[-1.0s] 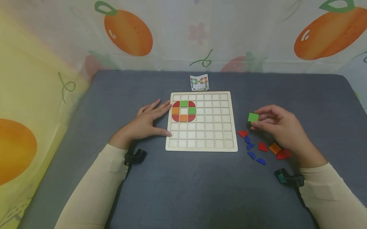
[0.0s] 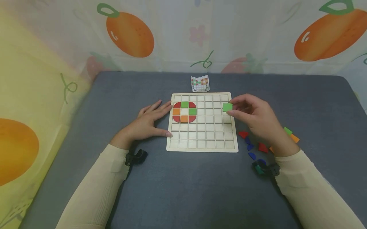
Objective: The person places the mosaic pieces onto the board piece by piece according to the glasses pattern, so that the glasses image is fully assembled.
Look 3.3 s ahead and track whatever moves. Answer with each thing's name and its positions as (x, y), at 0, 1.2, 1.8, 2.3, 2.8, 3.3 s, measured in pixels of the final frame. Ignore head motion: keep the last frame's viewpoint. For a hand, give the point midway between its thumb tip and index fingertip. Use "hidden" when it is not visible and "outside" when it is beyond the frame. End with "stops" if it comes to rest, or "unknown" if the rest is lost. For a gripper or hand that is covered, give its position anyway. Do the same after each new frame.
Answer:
green square tile: (228, 107) (202, 111) stops
right hand: (225, 109) (199, 111) (199, 111) (199, 109) (200, 103) (215, 89)

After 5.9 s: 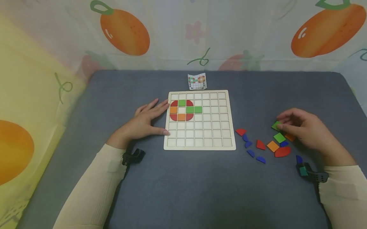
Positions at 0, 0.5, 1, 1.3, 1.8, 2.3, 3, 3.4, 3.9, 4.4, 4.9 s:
green square tile: (277, 126) (272, 117) (261, 118) (256, 116) (246, 106) (226, 98) (209, 101) (207, 109) stops
right hand: (273, 123) (269, 119) (259, 118) (253, 116) (242, 106) (224, 99) (206, 100) (204, 108) (204, 105) (206, 103) (212, 91)

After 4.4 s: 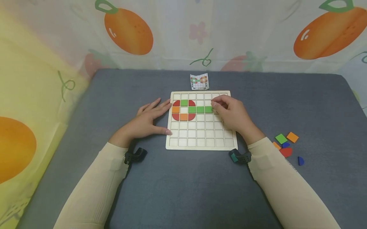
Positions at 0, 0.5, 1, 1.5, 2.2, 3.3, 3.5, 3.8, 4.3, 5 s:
red quarter-circle tile: (243, 133) (243, 133) (243, 133) (243, 133) (243, 133) (242, 121) (240, 120) (240, 114) (223, 89) (209, 101)
right hand: (208, 103) (215, 92) (233, 80) (249, 92) (239, 118) (237, 122) (236, 120) (236, 112) (221, 86) (208, 99)

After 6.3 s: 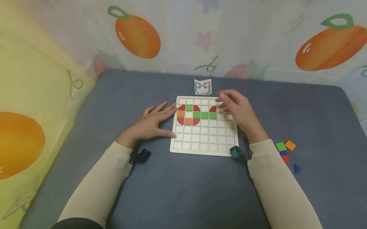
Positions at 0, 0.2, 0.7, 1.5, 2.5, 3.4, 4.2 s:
orange square tile: (290, 145) (290, 145) (290, 145) (290, 145) (290, 146) (298, 143) (278, 131)
right hand: (215, 95) (225, 90) (261, 88) (291, 125) (284, 146) (287, 141) (274, 132)

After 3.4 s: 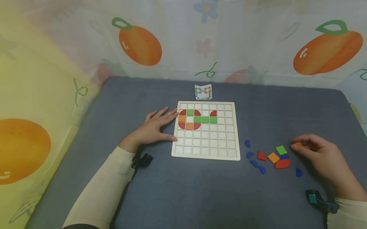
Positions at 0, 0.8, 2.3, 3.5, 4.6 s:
orange square tile: (298, 145) (278, 133) (223, 112) stops
right hand: (287, 144) (274, 135) (220, 110) (222, 101) (266, 116)

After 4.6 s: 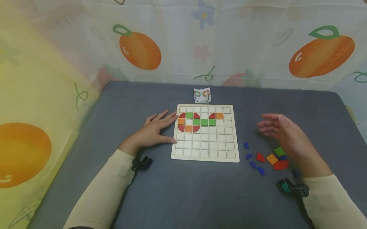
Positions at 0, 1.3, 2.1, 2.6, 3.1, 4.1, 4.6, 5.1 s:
red quarter-circle tile: (260, 158) (259, 154) (260, 143) (255, 140) (244, 127) (230, 113) (227, 116) (227, 116)
right hand: (264, 118) (253, 154) (253, 144) (250, 137) (240, 126) (227, 113) stops

